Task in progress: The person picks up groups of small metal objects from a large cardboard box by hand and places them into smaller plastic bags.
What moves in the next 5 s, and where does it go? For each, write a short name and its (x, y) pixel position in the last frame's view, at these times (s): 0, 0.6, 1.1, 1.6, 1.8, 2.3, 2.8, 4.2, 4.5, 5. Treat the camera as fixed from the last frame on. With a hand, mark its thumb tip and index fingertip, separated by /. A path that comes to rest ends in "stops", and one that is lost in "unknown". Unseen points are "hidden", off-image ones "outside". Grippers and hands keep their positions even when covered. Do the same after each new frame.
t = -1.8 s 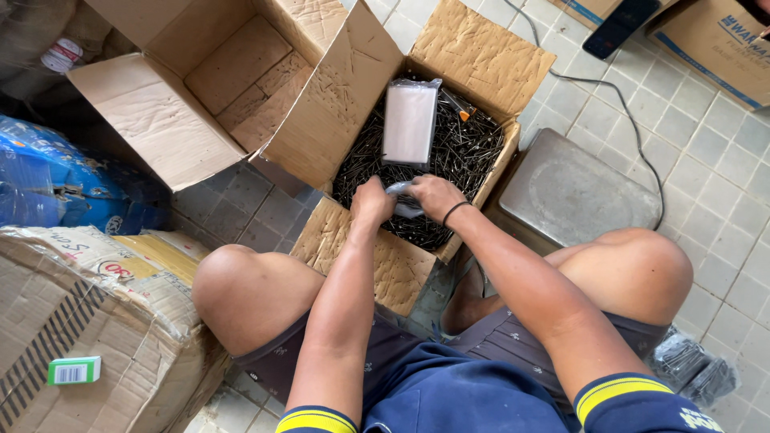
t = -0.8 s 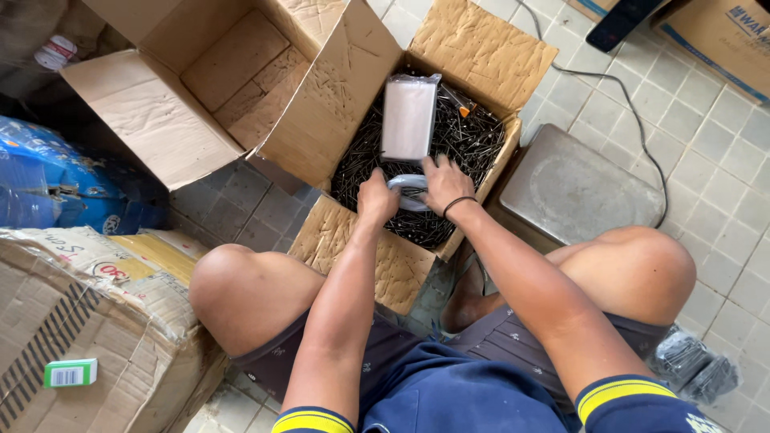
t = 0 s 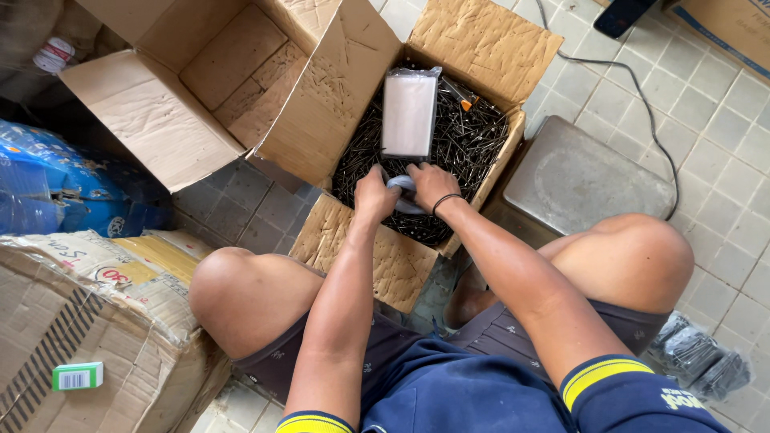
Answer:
bunch of metal nails: hidden hidden hidden hidden hidden hidden hidden (469, 134) (474, 134) (385, 147)
left hand: (398, 192)/(390, 186) (388, 192)/(386, 184) (393, 187)/(395, 178) (397, 187)/(390, 183) (392, 190)/(387, 181) (399, 187)/(393, 178) (406, 194)/(394, 186) (378, 130)/(385, 150) (392, 137)/(401, 153) (342, 132)/(370, 118)
right hand: (408, 195)/(402, 172) (408, 182)/(398, 158) (399, 197)/(399, 172) (406, 193)/(400, 169) (412, 186)/(398, 167) (411, 188)/(398, 175) (457, 146)/(461, 123) (472, 145)/(460, 140) (479, 127)/(478, 122) (401, 147)/(414, 141)

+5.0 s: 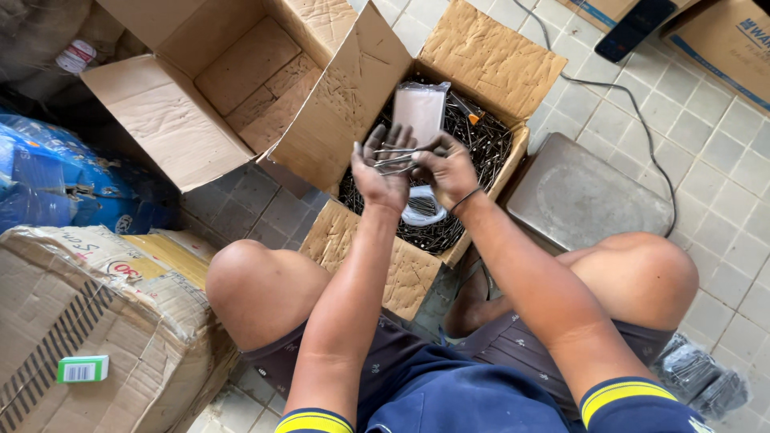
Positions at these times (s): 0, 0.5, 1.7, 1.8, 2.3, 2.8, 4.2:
bunch of metal nails: (396, 159) (400, 171) (415, 170) (418, 170) (420, 176) (420, 184) (424, 182)
left hand: (356, 143)/(383, 130) (373, 140)/(400, 139) (422, 142)/(419, 137) (406, 139)/(406, 138) (416, 164)/(426, 157) (424, 180)/(428, 171) (420, 177)/(407, 168)
right hand: (412, 159)/(424, 154) (394, 188)/(397, 166) (392, 186)/(401, 179) (397, 193)/(406, 175) (403, 193)/(401, 190) (420, 199)/(427, 204) (417, 203)/(415, 194)

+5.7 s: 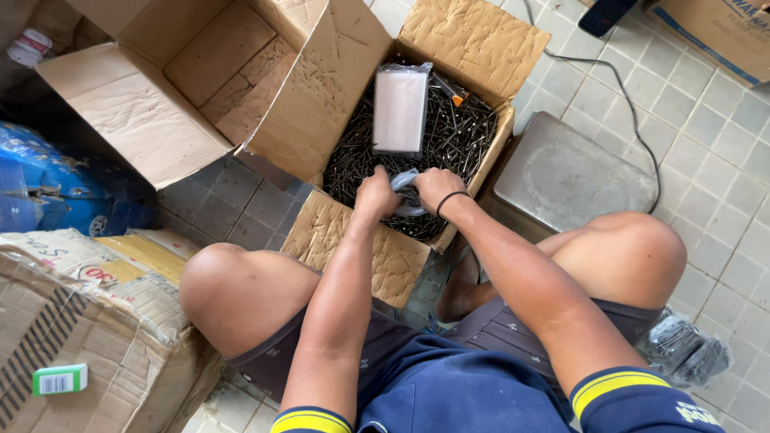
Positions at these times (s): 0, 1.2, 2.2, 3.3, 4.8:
bunch of metal nails: hidden hidden hidden (406, 152) (369, 158)
left hand: (406, 200)/(383, 180) (400, 187)/(383, 182) (399, 165)/(389, 159) (373, 120)/(414, 128) (336, 121)/(371, 138)
right hand: (420, 195)/(419, 199) (445, 134)/(442, 116) (444, 132)/(445, 122) (409, 141)/(423, 134) (367, 174)/(370, 160)

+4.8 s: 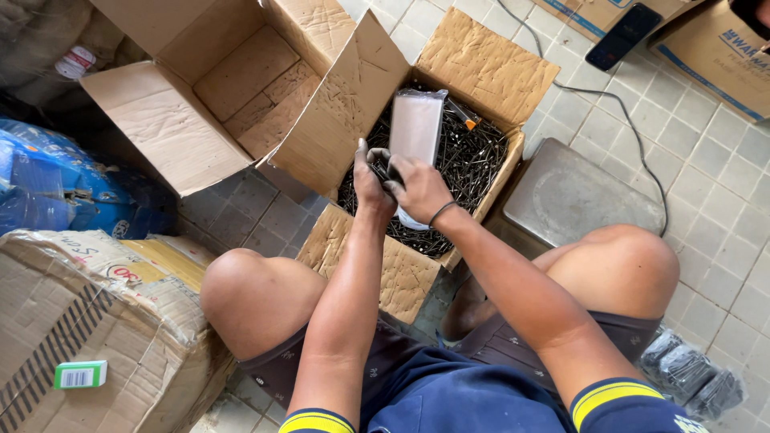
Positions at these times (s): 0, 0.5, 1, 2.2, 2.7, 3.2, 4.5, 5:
small open clear plastic bag: (413, 219) (413, 219) (413, 219) (413, 219) (413, 219) (421, 207) (418, 198) (416, 199)
bunch of metal nails: (386, 172) (400, 177) (385, 174) (382, 166) (402, 171) (427, 182) hidden hidden
left hand: (357, 137)/(389, 154) (382, 144)/(397, 163) (372, 139)/(385, 159) (363, 134)/(375, 123) (399, 143)/(413, 130) (420, 209)/(401, 217) (413, 200)/(404, 195) (413, 197)/(400, 191)
right hand: (383, 188)/(387, 174) (393, 136)/(396, 149) (375, 139)/(384, 132) (371, 185)/(379, 194) (396, 188)/(400, 188) (406, 196)/(408, 193) (425, 205)/(422, 204) (425, 202)/(425, 211)

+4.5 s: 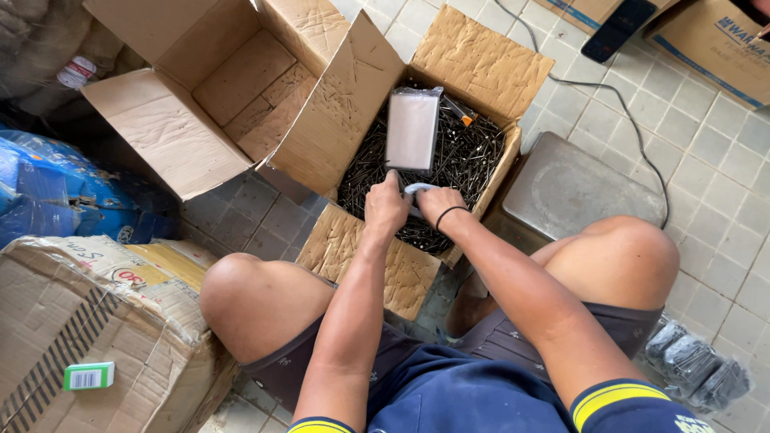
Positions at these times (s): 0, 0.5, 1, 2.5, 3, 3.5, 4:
small open clear plastic bag: (415, 197) (414, 198) (422, 208) (420, 202) (414, 205) (427, 196) (432, 200)
left hand: (410, 199)/(401, 194) (410, 196)/(397, 190) (420, 214)/(395, 199) (405, 205)/(396, 200) (412, 205)/(406, 206) (419, 204)/(411, 204) (424, 199)/(413, 197)
right hand: (422, 204)/(420, 203) (422, 201)/(423, 210) (425, 213)/(431, 196) (433, 204)/(424, 194) (412, 197)/(408, 189) (433, 164)/(445, 157) (457, 184)/(452, 157)

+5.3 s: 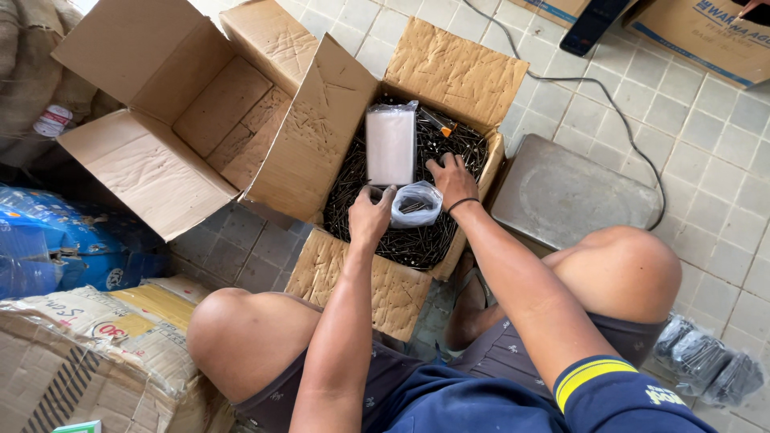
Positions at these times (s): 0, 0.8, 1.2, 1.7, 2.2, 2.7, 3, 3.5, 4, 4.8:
bunch of metal nails: hidden hidden (451, 164) (461, 144) (368, 181) (351, 192) (358, 197) (377, 188) (376, 192) (419, 179)
left hand: (397, 187)/(387, 198) (384, 185)/(382, 196) (371, 179)/(376, 189) (382, 174)/(389, 182) (324, 171)/(352, 151) (319, 169)/(332, 172) (327, 176)/(330, 165) (361, 167)/(381, 178) (364, 162)/(385, 170) (373, 173)/(378, 177)
right hand: (423, 182)/(425, 167) (436, 174)/(430, 170) (448, 174)/(442, 167) (470, 145)/(472, 135) (381, 175)/(386, 167) (361, 211)/(365, 194) (364, 183)/(366, 195) (362, 180)/(354, 195) (362, 207)/(364, 211) (409, 180)/(403, 173)

